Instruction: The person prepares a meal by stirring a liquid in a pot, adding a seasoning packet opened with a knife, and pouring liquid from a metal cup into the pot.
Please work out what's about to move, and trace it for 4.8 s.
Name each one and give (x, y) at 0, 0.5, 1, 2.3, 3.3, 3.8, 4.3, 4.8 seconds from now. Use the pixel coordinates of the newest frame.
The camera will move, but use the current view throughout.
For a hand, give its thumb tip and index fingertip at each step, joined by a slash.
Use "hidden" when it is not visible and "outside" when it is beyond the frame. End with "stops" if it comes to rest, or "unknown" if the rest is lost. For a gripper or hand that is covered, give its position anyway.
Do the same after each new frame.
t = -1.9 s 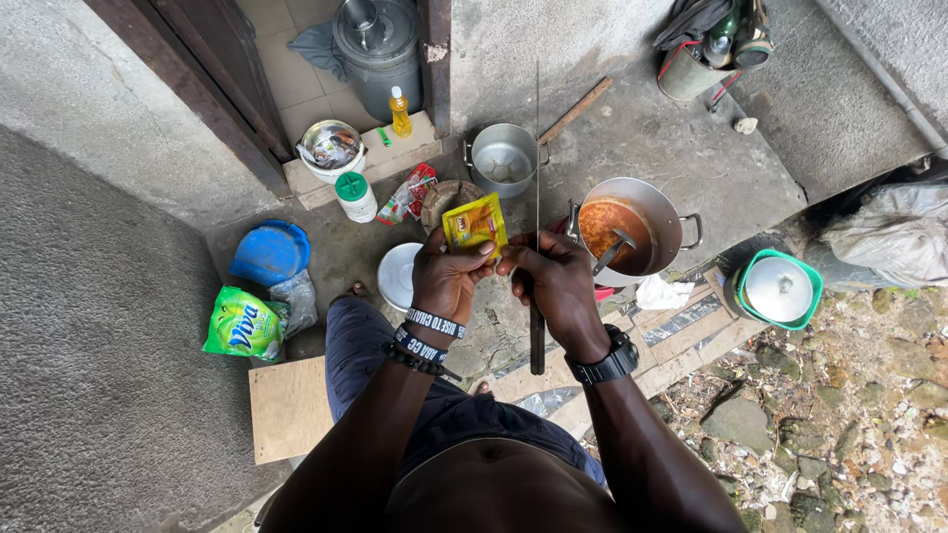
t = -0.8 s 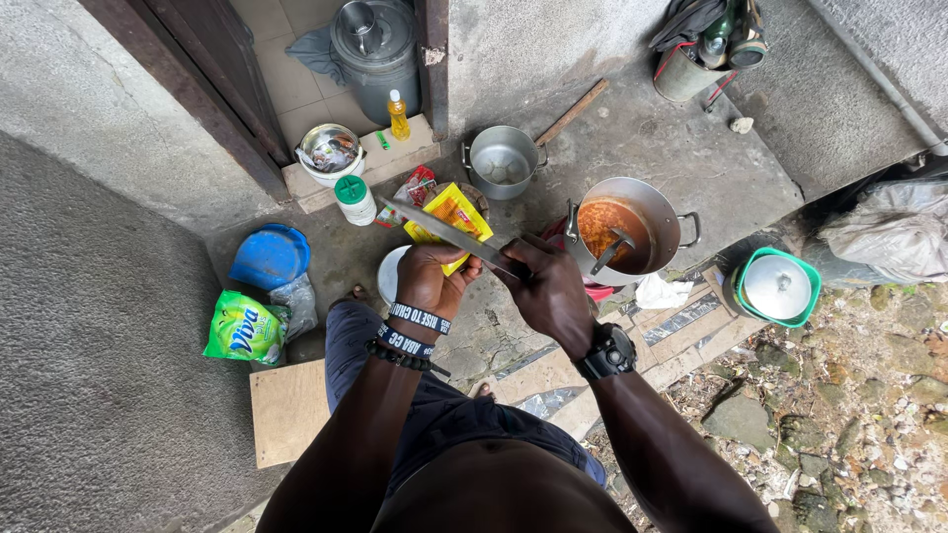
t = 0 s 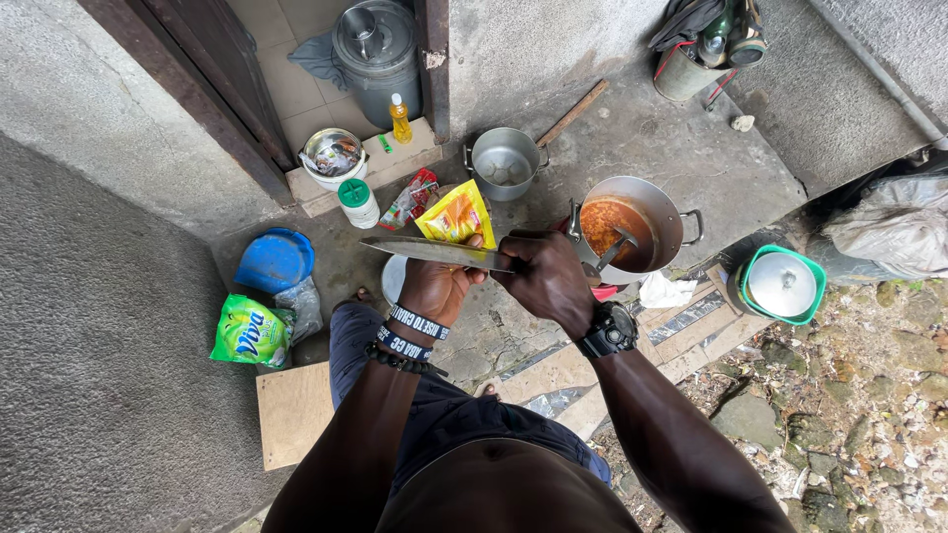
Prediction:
yellow seasoning packet: (458, 218) (459, 221) (456, 223) (452, 223) (457, 226) (448, 224) (434, 222) (459, 227)
large kitchen knife: (459, 255) (458, 259) (468, 259) (484, 250) (487, 250) (483, 246) (531, 272) (540, 205)
left hand: (470, 243)/(471, 232) (460, 238)/(477, 236) (463, 242)/(492, 241) (464, 248)/(487, 237) (469, 250)/(492, 241) (465, 248)/(485, 237) (451, 239)/(466, 232) (477, 250)/(481, 255)

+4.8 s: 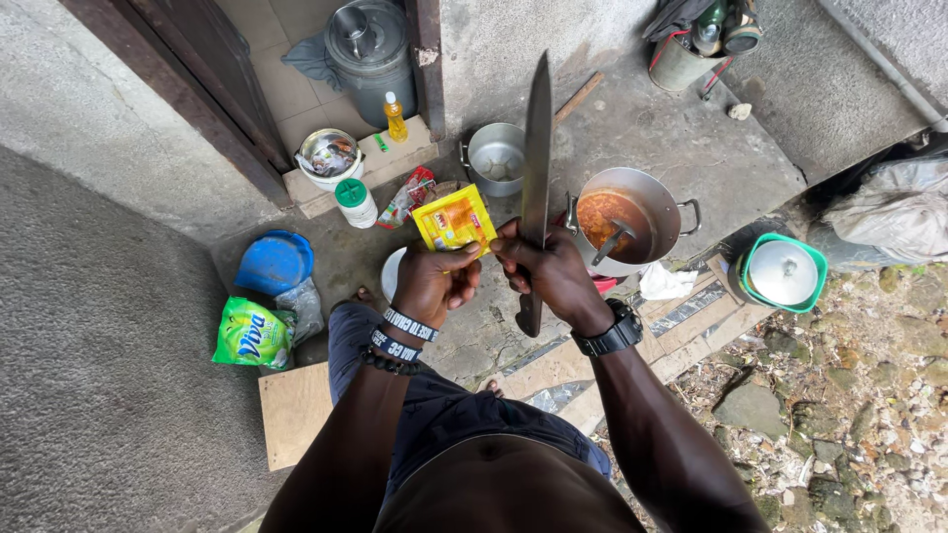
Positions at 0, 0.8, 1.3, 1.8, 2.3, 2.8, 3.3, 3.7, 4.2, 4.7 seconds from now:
yellow seasoning packet: (455, 224) (468, 236) (460, 254) (473, 264) (474, 267) (358, 245) (309, 220) (331, 237) (314, 252) (340, 166)
large kitchen knife: (535, 200) (472, 235) (446, 302) (498, 225) (551, 216) (455, 263) (410, 230) (383, 185) (365, 177) (350, 161)
left hand: (473, 246)/(477, 251) (478, 266)/(481, 268) (470, 276)/(473, 286) (469, 273)/(478, 255) (468, 268)/(467, 260) (349, 243)/(347, 248) (299, 225)/(302, 225) (322, 239)/(322, 245) (307, 253)/(309, 259) (342, 174)/(339, 177)
right hand: (497, 245)/(496, 247) (490, 271)/(503, 263) (491, 304)/(490, 270) (505, 292)/(503, 278) (516, 256)/(512, 251) (470, 281)/(466, 258) (415, 249)/(415, 245) (390, 210)/(394, 195) (380, 202)/(382, 183) (336, 159)/(333, 145)

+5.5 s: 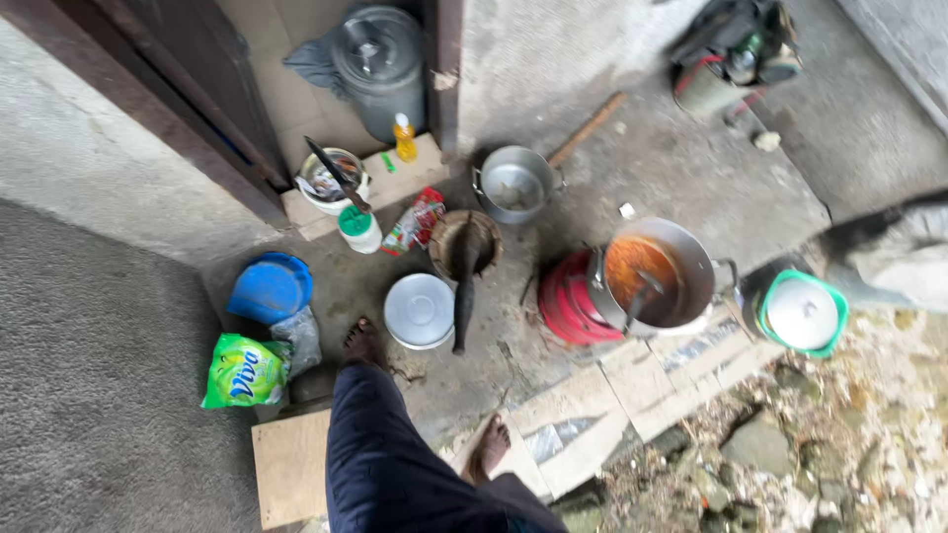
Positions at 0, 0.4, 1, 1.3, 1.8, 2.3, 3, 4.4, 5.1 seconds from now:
yellow seasoning packet: hidden hidden hidden (633, 451) (649, 394) (689, 387) (690, 341) (752, 312) (707, 328)
left hand: (571, 447)/(568, 420) outside outside (630, 454)/(630, 440) (621, 400)/(645, 387) (671, 358)/(683, 349) (694, 331)/(695, 322) (750, 299)/(754, 288) (687, 315)/(698, 296)
right hand: (550, 449)/(571, 415) outside outside (706, 486)/(698, 469) (656, 403)/(642, 400) (699, 363)/(698, 371) (717, 326)/(705, 336) (776, 289)/(753, 300) (727, 310)/(710, 319)

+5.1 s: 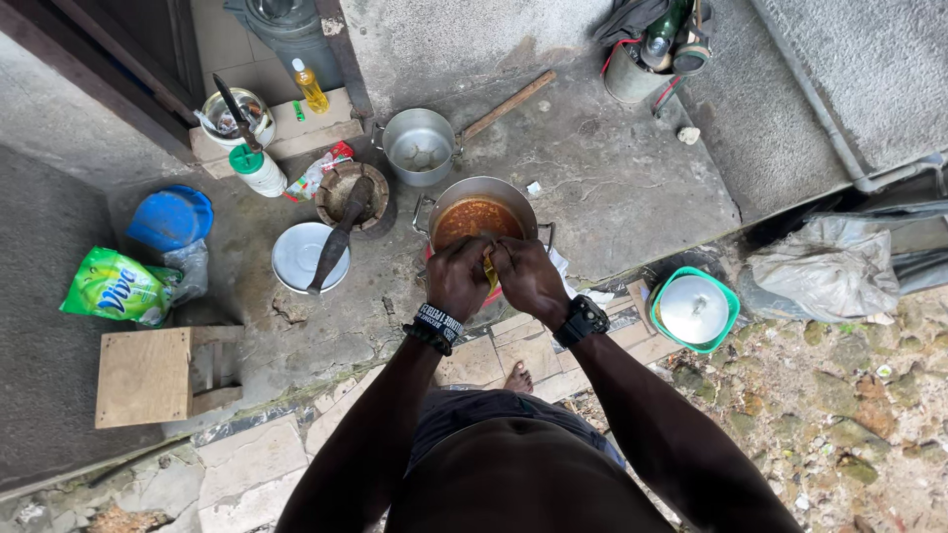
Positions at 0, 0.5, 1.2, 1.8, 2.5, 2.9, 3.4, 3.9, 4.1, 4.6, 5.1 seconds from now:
yellow seasoning packet: (489, 269) (448, 245) (490, 268) (517, 257) (495, 242) (483, 235) (488, 226) (485, 232) (484, 230) (488, 231) (510, 230)
metal cooking spoon: (464, 264) (464, 264) (469, 273) (472, 278) (477, 281) (476, 272) stops
left hand: (480, 260)/(488, 242) (440, 234)/(447, 221) (479, 266)/(481, 261) (445, 298)/(430, 299) (461, 302)/(451, 314) (475, 234)/(477, 230) (476, 223)/(478, 222) (474, 233)/(480, 224) (476, 235)/(480, 226) (482, 227)/(488, 217) (499, 236)/(504, 227)
right hand: (493, 248)/(491, 261) (538, 258)/(541, 272) (553, 320)/(545, 305) (516, 262)/(525, 251) (499, 245)/(505, 243) (495, 232)/(491, 226) (493, 232)/(500, 232) (499, 231)/(495, 230) (497, 231)/(496, 229) (502, 226)/(495, 223) (524, 227)/(519, 222)

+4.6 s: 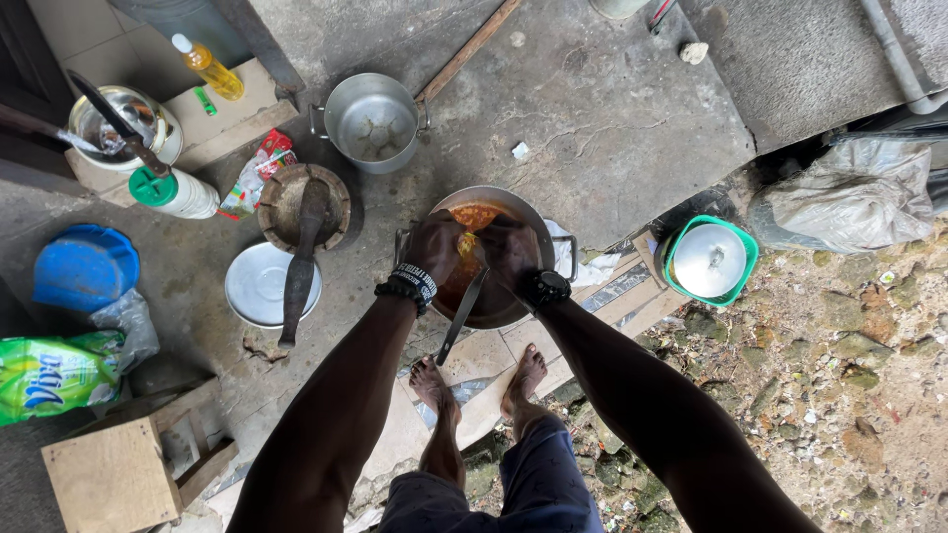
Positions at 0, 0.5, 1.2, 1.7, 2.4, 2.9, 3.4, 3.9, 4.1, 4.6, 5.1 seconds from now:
yellow seasoning packet: (467, 244) (494, 238) (518, 275) (514, 295) (507, 293) (507, 296) (507, 296) (509, 296) (509, 298) (511, 293) (522, 298)
left hand: (457, 238)/(463, 225) (481, 245)/(486, 232) (507, 268)/(515, 261) (500, 291)/(502, 280) (490, 297)/(495, 283) (490, 300)/(493, 288) (489, 299)/(492, 286) (491, 296)/(494, 288) (494, 298)/(499, 286) (489, 298)/(492, 287) (495, 303)/(502, 285)
right hand: (484, 237)/(474, 231) (513, 237)/(506, 228) (532, 273)/(532, 266) (532, 295)/(528, 283) (524, 298)/(520, 285) (529, 299)/(531, 297) (529, 296)/(526, 289) (521, 298)/(524, 287) stops

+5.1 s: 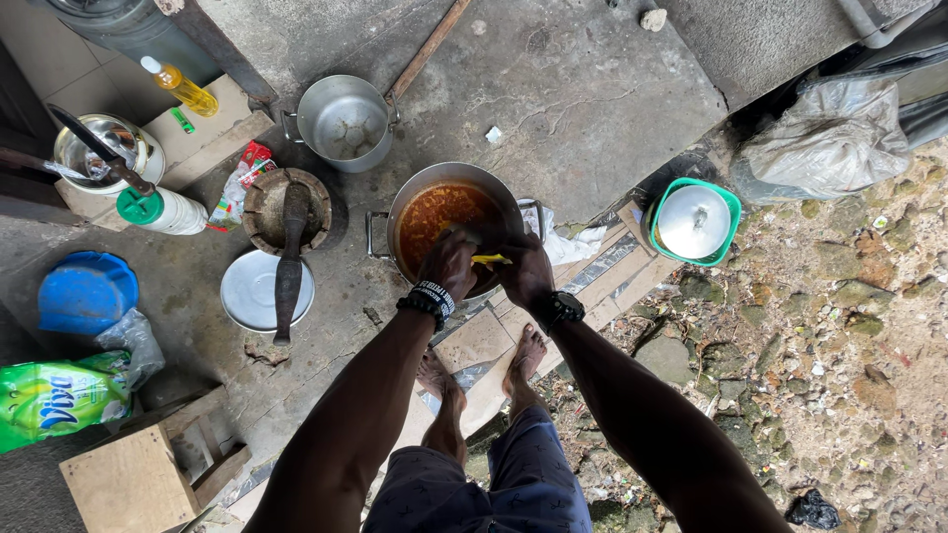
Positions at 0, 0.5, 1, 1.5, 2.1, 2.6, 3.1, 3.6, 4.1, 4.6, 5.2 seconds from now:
right hand: (489, 263)/(486, 250) (485, 263)/(481, 253) (484, 262)/(481, 258) (487, 259)/(485, 255) (488, 261)/(483, 260) (486, 263)/(482, 258) (497, 261)/(497, 252) (505, 263)/(499, 252) (510, 260)/(511, 253) (507, 265)/(507, 260) (503, 264)/(505, 256)

